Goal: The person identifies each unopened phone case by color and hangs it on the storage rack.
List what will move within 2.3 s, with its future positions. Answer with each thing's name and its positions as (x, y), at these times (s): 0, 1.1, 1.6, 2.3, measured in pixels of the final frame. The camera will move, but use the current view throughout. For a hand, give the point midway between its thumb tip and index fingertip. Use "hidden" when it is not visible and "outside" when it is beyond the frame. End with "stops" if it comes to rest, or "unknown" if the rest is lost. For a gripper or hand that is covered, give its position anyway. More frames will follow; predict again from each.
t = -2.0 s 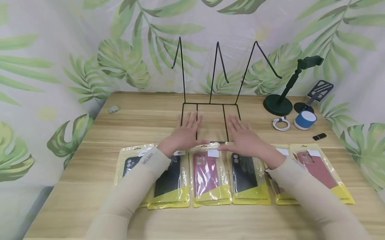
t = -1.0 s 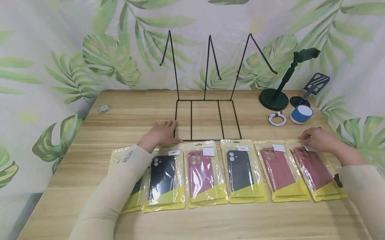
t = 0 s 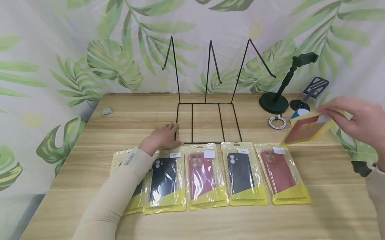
red phone case in yellow pouch: (307, 130) (257, 96) (246, 78) (239, 69)
right hand: (312, 111) (264, 67) (253, 51) (251, 42)

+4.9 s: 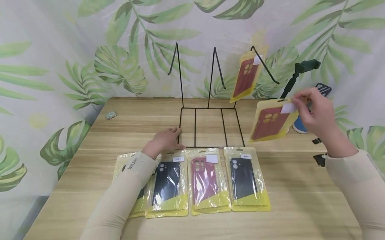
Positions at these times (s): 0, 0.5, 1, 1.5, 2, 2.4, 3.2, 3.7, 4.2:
red phone case in yellow pouch: (272, 121) (263, 107) (255, 96) (248, 86) (245, 77) (244, 76) (248, 76) stops
right hand: (287, 98) (281, 81) (271, 72) (263, 62) (259, 55) (262, 55) (241, 146) (241, 150) (244, 145)

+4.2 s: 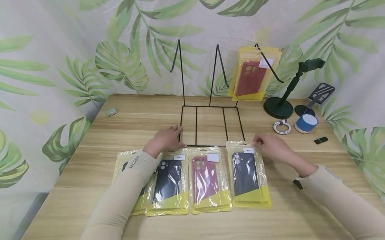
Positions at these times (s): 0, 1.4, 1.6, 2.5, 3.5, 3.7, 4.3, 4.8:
black phone case in yellow pouch: (247, 174) (228, 114) (226, 112) (218, 84) (215, 73) stops
right hand: (246, 144) (241, 88) (238, 85) (224, 59) (224, 54) (230, 65) (218, 133) (208, 151)

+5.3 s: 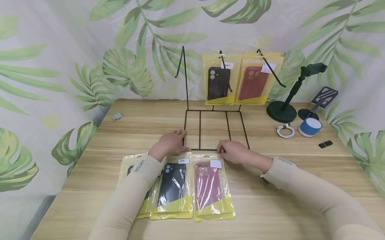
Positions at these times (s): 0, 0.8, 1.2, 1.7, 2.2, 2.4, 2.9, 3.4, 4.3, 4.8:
pink-red phone case in yellow pouch: (211, 186) (221, 164) (249, 139) (273, 115) (265, 105) (263, 100) (258, 87) stops
right hand: (211, 155) (230, 133) (267, 114) (302, 85) (289, 76) (285, 71) (276, 63) (271, 93) (238, 143) (238, 143)

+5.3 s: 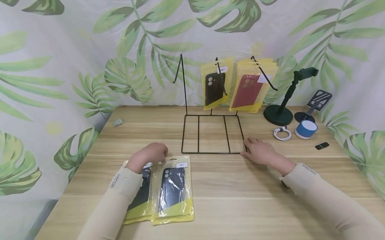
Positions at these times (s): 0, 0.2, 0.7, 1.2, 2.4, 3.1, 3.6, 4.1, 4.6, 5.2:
black phone case in yellow pouch: (173, 189) (173, 182) (197, 156) (229, 125) (219, 100) (220, 88) (214, 88) stops
left hand: (158, 159) (161, 152) (182, 131) (210, 101) (204, 77) (201, 71) (193, 79) (167, 124) (127, 158) (121, 162)

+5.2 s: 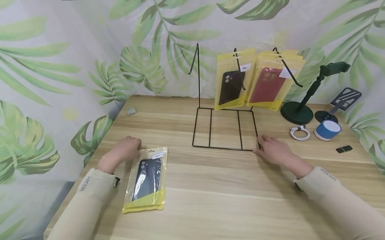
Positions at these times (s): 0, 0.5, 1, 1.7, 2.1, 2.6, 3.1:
black phone case in yellow pouch: (147, 180) (148, 178) (155, 174) (198, 158) (220, 139) (242, 120) (238, 111)
left hand: (133, 152) (134, 147) (145, 137) (176, 128) (199, 113) (221, 91) (219, 83)

